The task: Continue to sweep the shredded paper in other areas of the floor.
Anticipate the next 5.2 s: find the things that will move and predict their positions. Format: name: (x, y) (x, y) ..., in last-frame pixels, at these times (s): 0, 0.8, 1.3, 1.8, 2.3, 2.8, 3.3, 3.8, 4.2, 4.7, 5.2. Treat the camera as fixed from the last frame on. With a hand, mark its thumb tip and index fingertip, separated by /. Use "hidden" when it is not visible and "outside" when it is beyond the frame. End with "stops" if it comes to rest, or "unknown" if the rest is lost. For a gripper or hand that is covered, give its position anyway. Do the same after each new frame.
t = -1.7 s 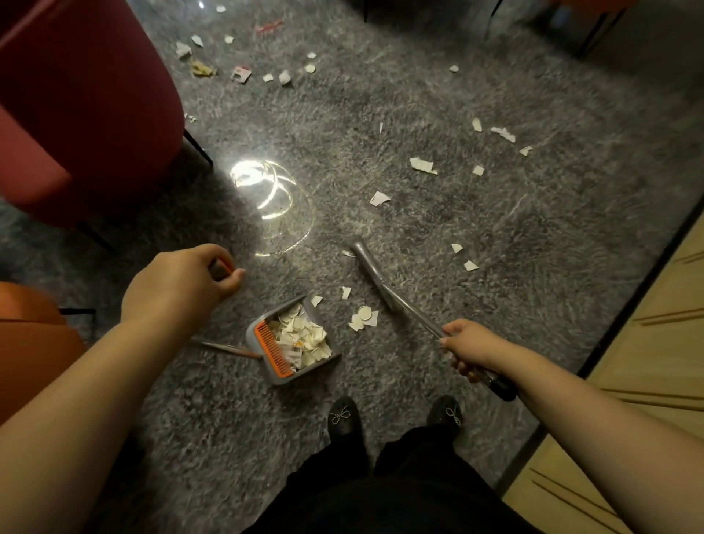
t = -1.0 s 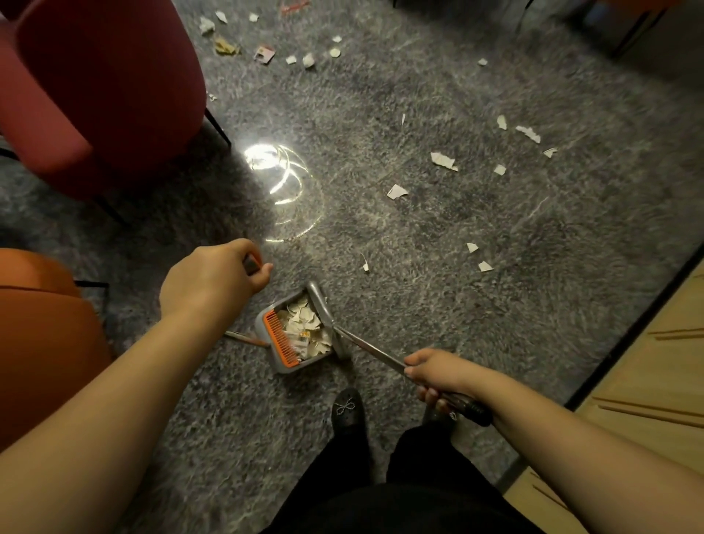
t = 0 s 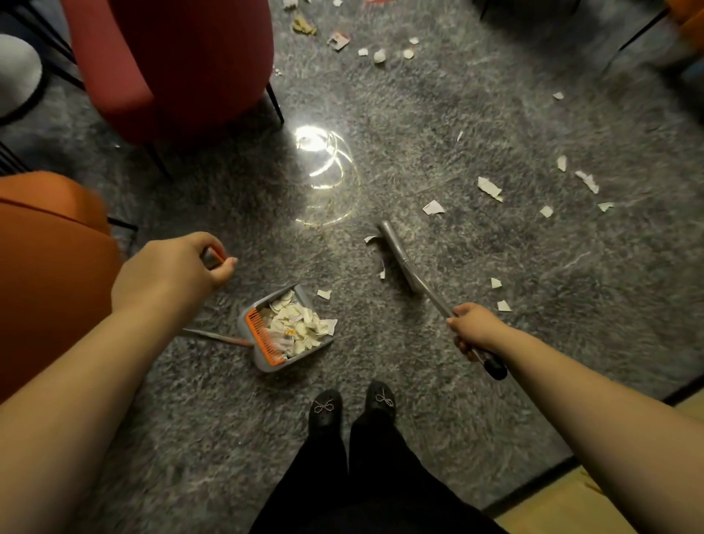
gray broom with metal handle: (426, 290) (352, 344) (359, 312) (342, 330) (362, 297) (355, 282) (379, 302) (380, 281) (366, 293) (372, 297) (374, 295)
gray and orange long-handled dustpan: (282, 329) (253, 327) (244, 329) (239, 325) (243, 323) (244, 319) (249, 326) (248, 329) (246, 328) (248, 326) (251, 319)
pile of shredded paper: (296, 325) (263, 322) (257, 324) (250, 321) (256, 319) (256, 315) (262, 321) (261, 324) (258, 323) (259, 321) (262, 315)
left hand: (236, 256)/(220, 260) (218, 253)/(204, 257) (216, 259)/(202, 261) (216, 252)/(201, 255) (215, 248)/(201, 250) (214, 245)/(199, 248) (216, 253)/(201, 256) (214, 260)/(200, 263) (217, 257)/(203, 259) (218, 256)/(201, 259) (218, 247)/(203, 250)
right hand: (448, 320)/(449, 319) (390, 364)/(385, 358) (389, 336)/(388, 325) (376, 349)/(370, 343) (389, 328)/(389, 315) (390, 303)/(388, 294) (406, 328)/(401, 324) (400, 306)/(400, 302) (390, 310)/(389, 312) (399, 324)/(398, 312) (407, 311)/(397, 308)

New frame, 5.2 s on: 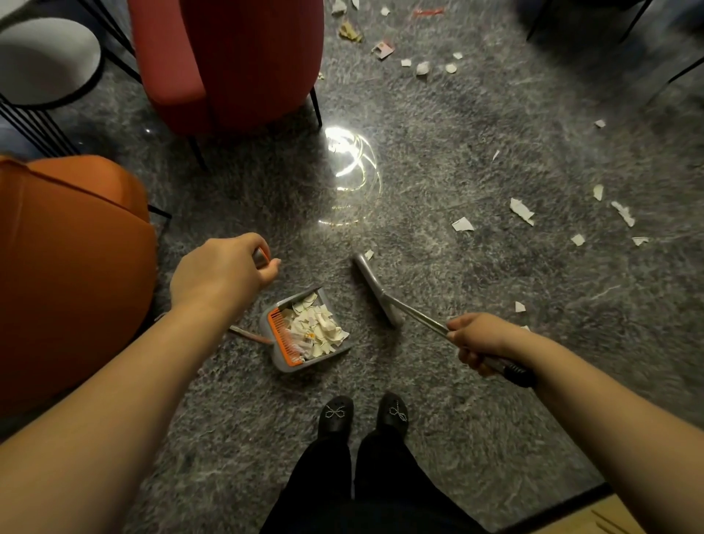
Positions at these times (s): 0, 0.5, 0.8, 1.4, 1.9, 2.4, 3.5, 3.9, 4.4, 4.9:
gray broom with metal handle: (418, 315) (413, 351) (402, 351) (448, 350) (461, 354) (497, 330) (407, 316) (394, 330) (454, 241) (521, 89)
gray and orange long-handled dustpan: (304, 330) (303, 330) (301, 335) (315, 321) (350, 297) (366, 290) (321, 307) (311, 312) (387, 192) (474, 25)
pile of shredded paper: (315, 327) (315, 326) (313, 332) (326, 316) (360, 292) (376, 285) (333, 302) (319, 308) (395, 190) (481, 26)
left hand: (279, 256)/(264, 257) (278, 253)/(262, 254) (274, 257)/(259, 259) (257, 241)/(240, 248) (315, 207)/(299, 214) (336, 195)/(319, 199) (287, 235)/(273, 240) (276, 244)/(263, 248) (349, 143)/(337, 139) outside
right hand: (451, 336)/(440, 331) (455, 367)/(443, 362) (442, 366)/(429, 357) (481, 371)/(470, 370) (497, 372)/(481, 365) (533, 358)/(525, 356) (434, 333)/(440, 344) (424, 348)/(426, 354) (488, 264)/(484, 263) (548, 106)/(545, 105)

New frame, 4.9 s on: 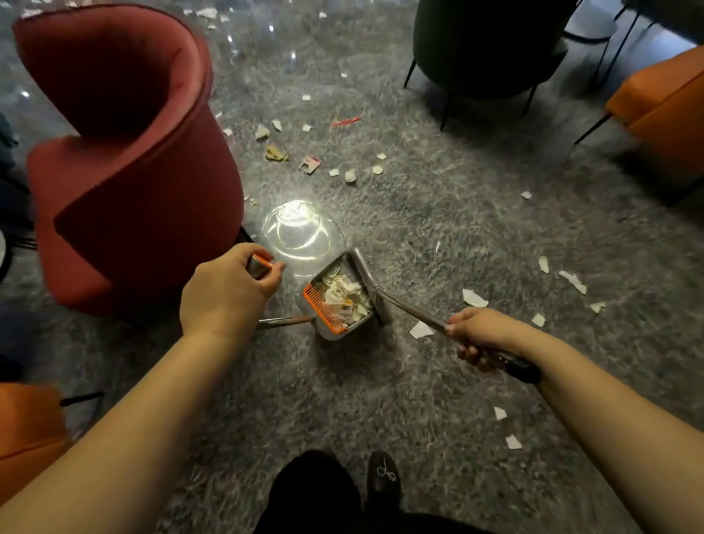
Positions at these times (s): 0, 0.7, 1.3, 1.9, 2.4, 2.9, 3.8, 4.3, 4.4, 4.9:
gray broom with metal handle: (415, 312) (359, 115) outside outside outside outside outside outside outside outside
gray and orange long-handled dustpan: (337, 297) (303, 69) outside outside outside outside outside outside outside outside
pile of shredded paper: (344, 296) (309, 68) outside outside outside outside outside outside outside outside
left hand: (283, 259)/(270, 257) (281, 44)/(273, 42) outside outside outside outside outside outside outside outside
right hand: (447, 329)/(443, 330) (377, 125)/(377, 121) (364, 7)/(363, 5) outside outside outside outside outside outside outside

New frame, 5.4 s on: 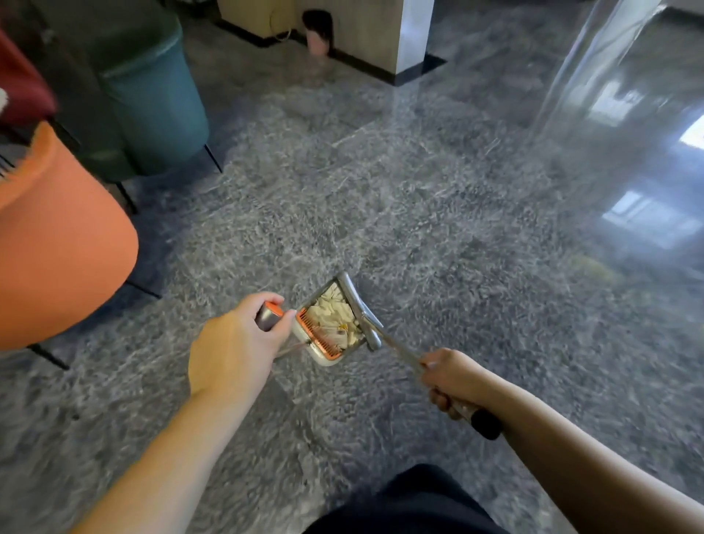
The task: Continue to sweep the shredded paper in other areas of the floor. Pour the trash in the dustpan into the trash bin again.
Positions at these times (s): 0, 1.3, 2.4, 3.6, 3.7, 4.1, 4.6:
gray broom with metal handle: (396, 346) (359, 61) outside outside outside outside outside
gray and orange long-handled dustpan: (328, 324) (328, 22) outside outside outside outside outside
pile of shredded paper: (333, 318) (330, 20) outside outside outside outside outside
left hand: (296, 314)/(283, 307) (314, 11)/(308, 12) outside outside outside outside outside
right hand: (431, 382)/(417, 384) (374, 70)/(369, 73) outside/(348, 4) outside outside outside outside

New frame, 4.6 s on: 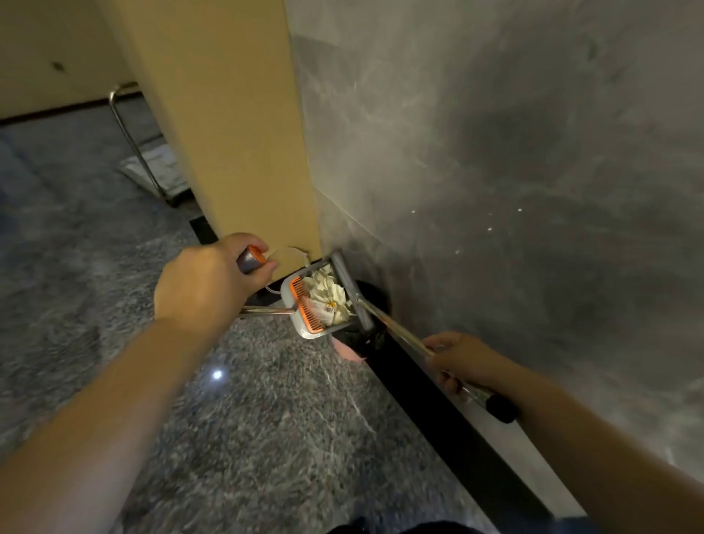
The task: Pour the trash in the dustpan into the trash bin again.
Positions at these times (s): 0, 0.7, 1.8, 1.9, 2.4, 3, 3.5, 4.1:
gray broom with metal handle: (396, 327) (462, 277) (485, 275) stops
gray and orange long-handled dustpan: (319, 298) (424, 252) (446, 239) (450, 238) (451, 234) (451, 237) (447, 237) (447, 232)
pile of shredded paper: (327, 297) (432, 252) (453, 241) (458, 239) (461, 236) (466, 244) (461, 245) (472, 250)
left hand: (274, 262)/(261, 247) (399, 224)/(386, 209) (434, 203)/(421, 189) (434, 196)/(421, 182) (443, 197)/(430, 184) (441, 189)/(426, 176) stops
right hand: (428, 361)/(423, 357) (495, 295)/(485, 295) (509, 290)/(496, 293) (509, 289)/(497, 293) (511, 290)/(506, 291) (508, 297)/(513, 293) (507, 296)/(507, 295) (507, 295)/(513, 294)

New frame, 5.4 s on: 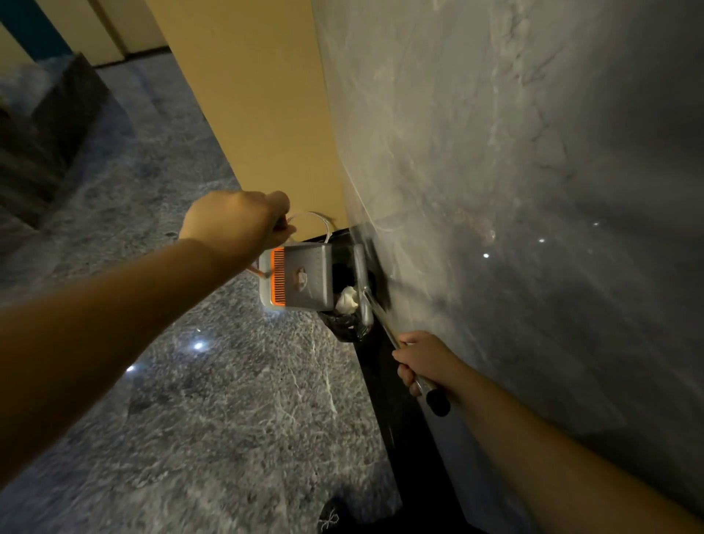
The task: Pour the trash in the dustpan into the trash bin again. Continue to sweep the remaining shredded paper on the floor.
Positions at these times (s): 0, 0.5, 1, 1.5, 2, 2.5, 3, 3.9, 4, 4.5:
gray broom with metal handle: (383, 320) (301, 319) (121, 418) outside outside outside hidden hidden hidden hidden
gray and orange long-handled dustpan: (296, 276) (199, 322) (5, 498) outside outside hidden hidden hidden hidden hidden
left hand: (286, 223)/(272, 209) (137, 276)/(113, 259) outside outside outside unknown
right hand: (395, 353)/(390, 346) (320, 359)/(318, 338) (153, 444)/(158, 417) outside outside outside unknown

